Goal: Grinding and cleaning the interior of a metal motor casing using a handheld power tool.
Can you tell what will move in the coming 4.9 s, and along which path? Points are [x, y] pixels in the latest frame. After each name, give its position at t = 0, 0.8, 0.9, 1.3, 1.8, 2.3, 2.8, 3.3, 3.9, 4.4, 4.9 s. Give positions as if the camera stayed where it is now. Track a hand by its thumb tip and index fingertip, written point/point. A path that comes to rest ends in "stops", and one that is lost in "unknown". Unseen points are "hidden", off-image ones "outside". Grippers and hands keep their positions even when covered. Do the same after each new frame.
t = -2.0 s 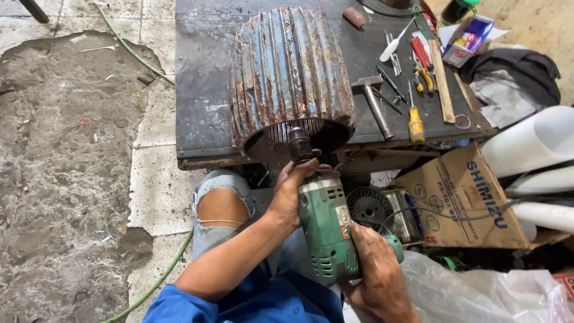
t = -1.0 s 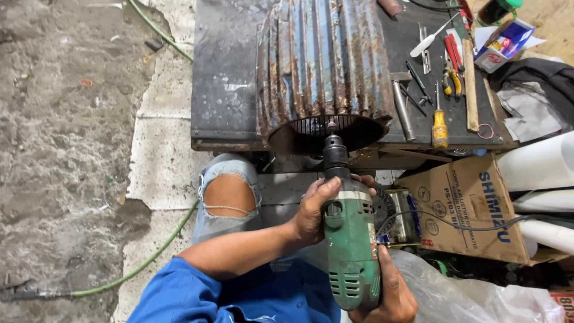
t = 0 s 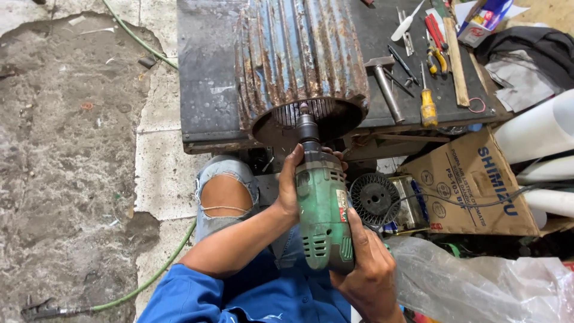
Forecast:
green electric drill: [322, 205] [332, 213] [329, 212] [323, 199] [320, 189] [318, 186] [327, 201] [328, 196] [325, 184] [320, 178] [320, 177]
left hand: [301, 147]/[332, 153] [308, 157]/[333, 151] [305, 155]/[330, 152] [301, 142]/[339, 151] [296, 130]/[335, 144] [294, 128]/[332, 141] [303, 146]/[340, 156] [305, 140]/[340, 149] [301, 127]/[339, 142] [294, 122]/[334, 136] [295, 121]/[333, 132]
right hand: [338, 254]/[354, 210] [339, 264]/[366, 218] [346, 262]/[362, 215] [338, 248]/[356, 204] [332, 244]/[353, 192] [330, 240]/[350, 187] [332, 256]/[361, 203] [348, 251]/[361, 195] [336, 233]/[358, 182] [340, 226]/[352, 176] [336, 224]/[352, 173]

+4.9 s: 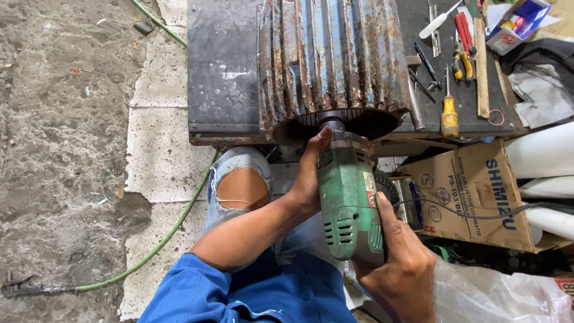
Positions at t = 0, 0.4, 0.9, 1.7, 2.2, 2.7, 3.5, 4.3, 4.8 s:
green electric drill: [347, 193] [349, 193] [349, 192] [358, 219] [351, 200] [350, 194] [352, 193] [360, 220] [358, 215]
left hand: [327, 129]/[366, 145] [326, 130]/[366, 144] [326, 131]/[369, 147] [335, 156]/[375, 168] [330, 136]/[371, 154] [331, 129]/[370, 147] [330, 130]/[370, 144] [336, 156]/[377, 172] [334, 153]/[374, 162]
right hand: [358, 244]/[385, 195] [357, 243]/[385, 195] [355, 245]/[385, 195] [376, 279]/[397, 224] [367, 257]/[389, 203] [359, 245]/[388, 196] [360, 243]/[389, 193] [370, 276]/[400, 222] [377, 269]/[396, 220]

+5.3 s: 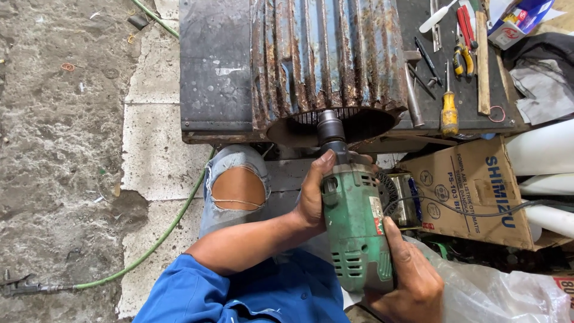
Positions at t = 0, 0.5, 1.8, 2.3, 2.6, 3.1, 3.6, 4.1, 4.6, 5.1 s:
green electric drill: [353, 215] [346, 212] [349, 235] [344, 234] [349, 233] [346, 232] [349, 228] [345, 220] [342, 218] [349, 217]
left hand: [330, 153]/[369, 163] [319, 150]/[357, 157] [342, 175]/[347, 180] [335, 171]/[356, 178] [343, 173]/[365, 179] [338, 171]/[361, 178] [343, 167]/[367, 175] [334, 156]/[366, 167] [328, 153]/[361, 165] [329, 152]/[365, 162]
right hand: [368, 273]/[391, 221] [355, 264]/[385, 213] [356, 271]/[383, 246] [352, 267]/[378, 242] [352, 277]/[385, 245] [352, 276]/[382, 242] [347, 276]/[387, 239] [345, 274]/[383, 231] [344, 278]/[378, 227] [359, 268]/[384, 221]

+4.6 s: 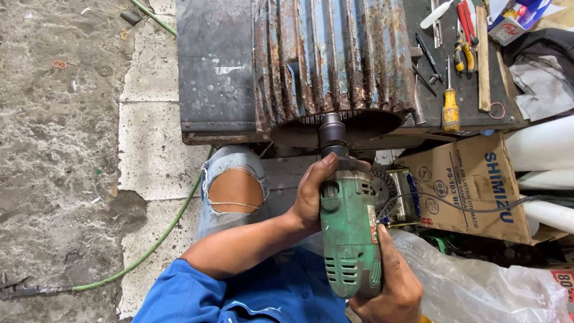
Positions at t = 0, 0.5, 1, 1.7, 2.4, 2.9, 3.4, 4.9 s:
green electric drill: [349, 221] [356, 220] [351, 207] [346, 194] [347, 206] [352, 215] [348, 206] [346, 217]
left hand: [334, 156]/[367, 168] [336, 155]/[371, 164] [330, 136]/[370, 150] [321, 127]/[364, 139] [321, 141]/[360, 147] [328, 150]/[369, 158] [326, 139]/[365, 151] [334, 147]/[358, 152]
right hand: [350, 280]/[385, 230] [367, 270]/[392, 224] [360, 257]/[391, 208] [350, 246]/[381, 194] [370, 260]/[388, 207] [365, 266]/[390, 220] [367, 260]/[386, 208] [347, 262]/[383, 222]

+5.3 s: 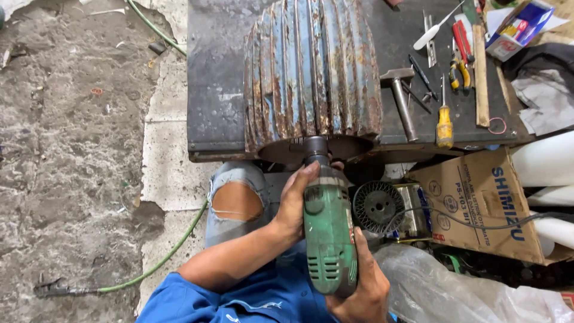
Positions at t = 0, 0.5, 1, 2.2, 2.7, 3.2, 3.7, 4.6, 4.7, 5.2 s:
left hand: [315, 165]/[335, 165] [307, 168]/[329, 172] [312, 175]/[330, 175] [309, 160]/[338, 165] [307, 159]/[333, 166] [302, 159]/[329, 165] [302, 158]/[330, 166] [306, 162]/[332, 162] [307, 161]/[333, 161] [305, 158]/[335, 167]
right hand: [323, 276]/[362, 233] [317, 282]/[351, 233] [323, 290]/[358, 239] [324, 269]/[357, 223] [325, 267]/[359, 221] [324, 269]/[357, 222] [325, 265]/[355, 218] [338, 265]/[360, 222] [331, 267]/[363, 222] [332, 265]/[360, 217]

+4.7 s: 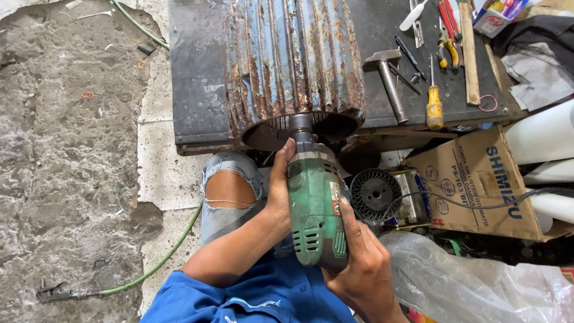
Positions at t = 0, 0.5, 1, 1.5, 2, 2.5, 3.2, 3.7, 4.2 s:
green electric drill: [315, 201] [312, 199] [321, 209] [315, 200] [313, 196] [313, 194] [314, 194] [315, 192] [312, 189]
left hand: [289, 144]/[316, 143] [287, 141]/[318, 148] [298, 151]/[322, 156] [287, 145]/[311, 141] [286, 140]/[313, 142] [286, 138]/[318, 138] stops
right hand: [320, 249]/[348, 201] [321, 247]/[344, 197] [332, 264]/[357, 210] [319, 252]/[348, 199] [317, 247]/[347, 193] [321, 245]/[346, 192] [321, 243]/[346, 191] [327, 242]/[347, 190] [321, 239]/[345, 186]

